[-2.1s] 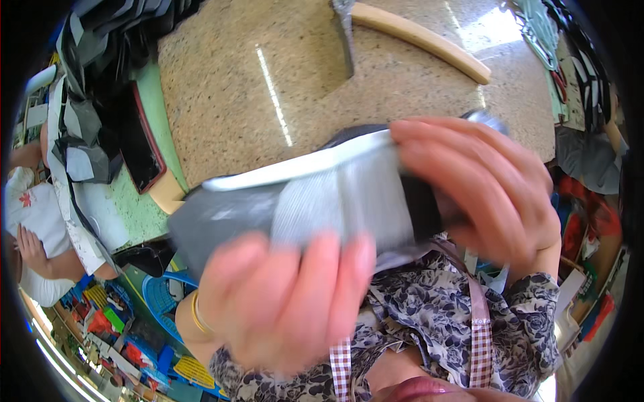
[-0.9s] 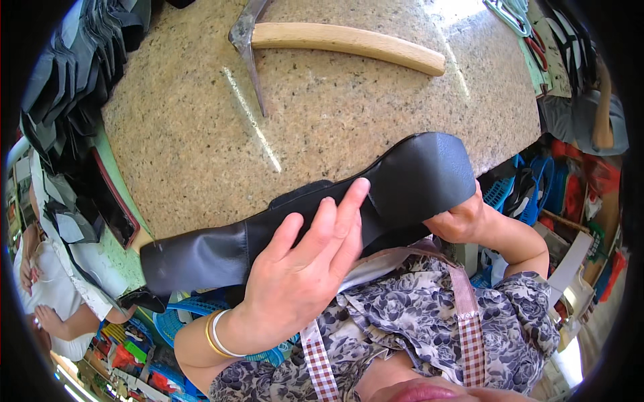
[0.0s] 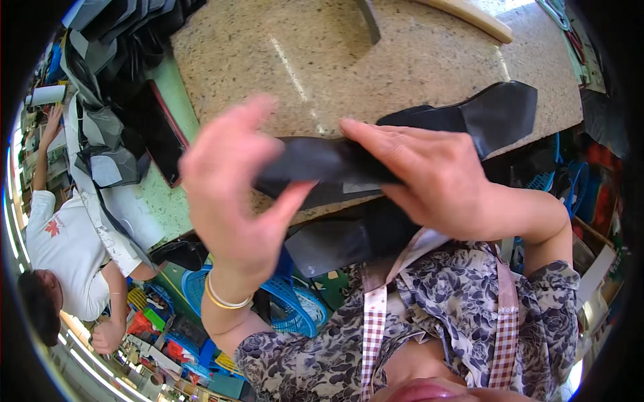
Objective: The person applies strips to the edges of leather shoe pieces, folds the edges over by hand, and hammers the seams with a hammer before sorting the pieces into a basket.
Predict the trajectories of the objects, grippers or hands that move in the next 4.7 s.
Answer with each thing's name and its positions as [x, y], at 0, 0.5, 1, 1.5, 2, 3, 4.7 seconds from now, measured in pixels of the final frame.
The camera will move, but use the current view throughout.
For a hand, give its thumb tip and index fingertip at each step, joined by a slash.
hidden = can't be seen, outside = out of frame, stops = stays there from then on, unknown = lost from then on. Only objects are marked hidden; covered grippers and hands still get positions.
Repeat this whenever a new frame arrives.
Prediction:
black leather shoe piece with grey lining: [392, 146] [389, 157] [374, 167] [352, 164] [363, 173] hidden hidden
stack of black leather pieces: [367, 236] [367, 236] [367, 236] [367, 236] [367, 236] [366, 207] [472, 198]
left hand: [301, 170]/[272, 119] [290, 171]/[307, 145] [323, 231]/[318, 173] [347, 215]/[363, 186] [368, 228]/[373, 197] [367, 239]/[346, 172] [492, 139]/[442, 144]
right hand: [381, 178]/[352, 124] [398, 194]/[361, 166] [381, 220]/[346, 189] [417, 193]/[393, 177] [418, 208]/[398, 193] [391, 221]/[376, 164] [489, 203]/[505, 159]

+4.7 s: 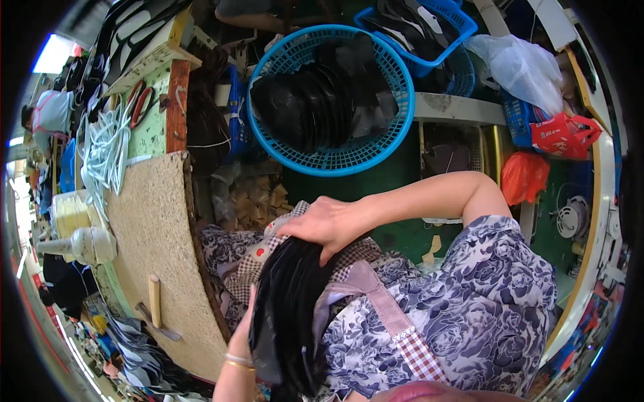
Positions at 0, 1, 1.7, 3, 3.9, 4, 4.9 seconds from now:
stack of black leather pieces: [290, 312] [296, 125] [322, 120] stops
bundle of grey and black leather pieces: outside outside outside [361, 393] outside stops
black leather shoe piece with grey lining: hidden hidden hidden [348, 374] outside outside outside
black leather shoe piece with grey lining: hidden hidden hidden [380, 398] [379, 386] [379, 385] outside
left hand: [255, 282]/[276, 276] [314, 154]/[268, 134] [299, 289]/[295, 280] [351, 384]/[360, 377] [389, 374]/[384, 385] [391, 372]/[384, 383] outside
right hand: [326, 268]/[292, 240] [311, 136]/[307, 126] [316, 162]/[306, 146] [346, 384]/[336, 391] [329, 395]/[311, 398] [330, 396]/outside outside

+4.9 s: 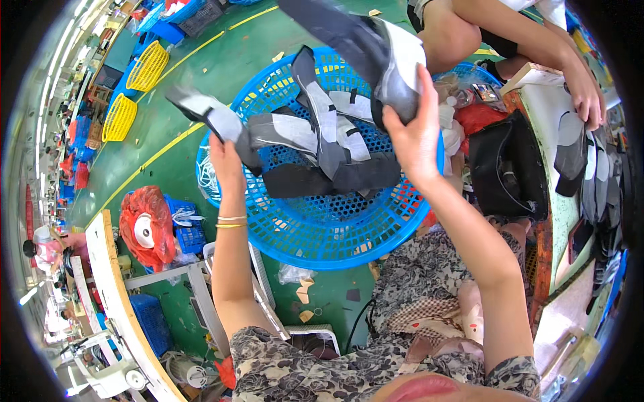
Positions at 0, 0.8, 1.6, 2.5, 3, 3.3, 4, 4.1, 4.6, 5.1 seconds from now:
bundle of grey and black leather pieces: [322, 141] [312, 141] [318, 159] [324, 154] [318, 133] [331, 106] [616, 264] [606, 289] [603, 292] [597, 285]
black leather shoe piece with grey lining: [216, 121] [208, 143] [211, 160] [226, 158] hidden hidden hidden hidden hidden hidden
left hand: [229, 138]/[222, 118] [200, 149]/[186, 138] [227, 167]/[204, 159] [296, 155]/[304, 154] [287, 138]/[294, 134] [266, 177]/[244, 117] unknown
right hand: [387, 107]/[416, 66] [319, 184]/[312, 144] [376, 224]/[372, 205] [352, 164]/[366, 142] [346, 169]/[365, 142] [361, 184]/[394, 139] [594, 285]/[598, 279] [592, 288]/[591, 283] [594, 306]/[606, 300] [587, 310]/[598, 301]

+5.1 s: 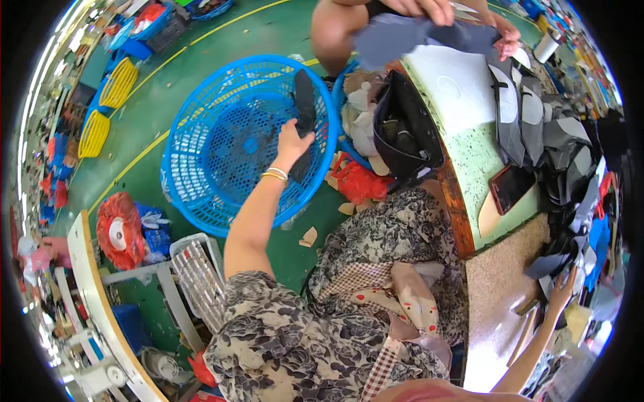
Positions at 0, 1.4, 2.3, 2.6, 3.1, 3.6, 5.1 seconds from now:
bundle of grey and black leather pieces: [569, 246] [555, 247] stops
black leather shoe piece with grey lining: [303, 116] [436, 330] [463, 316] [466, 318] [466, 321] [465, 323] [453, 330]
wooden-handled hammer: [526, 324] [494, 371] [492, 368] [494, 365] [495, 367] [496, 361] [489, 359]
left hand: [309, 132]/[292, 120] [423, 292]/[440, 301] [468, 328]/[479, 333] [465, 326]/[476, 333] [465, 329]/[474, 335] [466, 329]/[472, 333] [456, 318]/[467, 317]
right hand: [563, 274]/[574, 263] [484, 368]/[498, 356] [457, 372]/[475, 359] [459, 372]/[475, 359] [461, 374]/[474, 361] [462, 366]/[472, 356] [458, 357]/[471, 353]

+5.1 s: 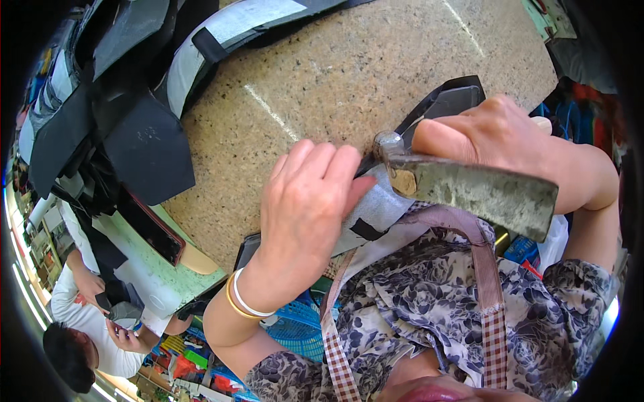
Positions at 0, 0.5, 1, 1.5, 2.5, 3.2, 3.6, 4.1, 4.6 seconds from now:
black leather shoe piece with grey lining: [377, 196] [377, 192] [375, 203] [372, 212] [390, 192] [366, 195] [376, 169] [354, 206] [417, 237]
wooden-handled hammer: [448, 186] [466, 153] [452, 183] [441, 216] [434, 215] [393, 242] [369, 218] [496, 14] [496, 14]
pale blue strip: hidden hidden hidden hidden hidden hidden hidden outside [367, 211]
left hand: [355, 186]/[346, 172] [347, 202]/[350, 173] [340, 213]/[348, 193] [338, 222]/[339, 208] [335, 226]/[331, 215] [329, 238]/[317, 224] [324, 246]/[304, 227] [317, 256]/[343, 219] [440, 215]/[393, 119]
right hand: [442, 196]/[438, 153] [446, 175]/[428, 135] [422, 181]/[419, 145] [407, 208]/[407, 177] [425, 212]/[427, 194] [376, 234]/[375, 211] [387, 222]/[355, 209] outside [414, 189]/[414, 162]

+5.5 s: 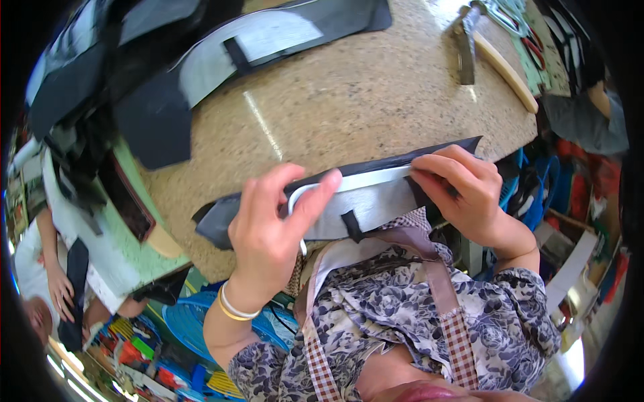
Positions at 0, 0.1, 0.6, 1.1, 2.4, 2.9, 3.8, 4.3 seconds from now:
black leather shoe piece with grey lining: [347, 201] [354, 199] [352, 194] [333, 210] [362, 195] [341, 197] [332, 206] [315, 178]
pale blue strip: [352, 181] [360, 181] [362, 177] [316, 193] [364, 178] [344, 176] [321, 179] [335, 162]
left hand: [307, 201]/[323, 182] [301, 207]/[341, 185] [305, 204]/[312, 176] [284, 221]/[270, 193] [283, 220]/[342, 184] [281, 203]/[279, 175] [312, 244]/[305, 227] [292, 151]/[273, 116]
right hand: [418, 172]/[418, 162] [438, 171]/[441, 161] [453, 134]/[474, 125] [392, 203]/[373, 175] [442, 161]/[445, 150] [371, 216]/[349, 200] [385, 216]/[349, 180] [367, 217]/[340, 190]

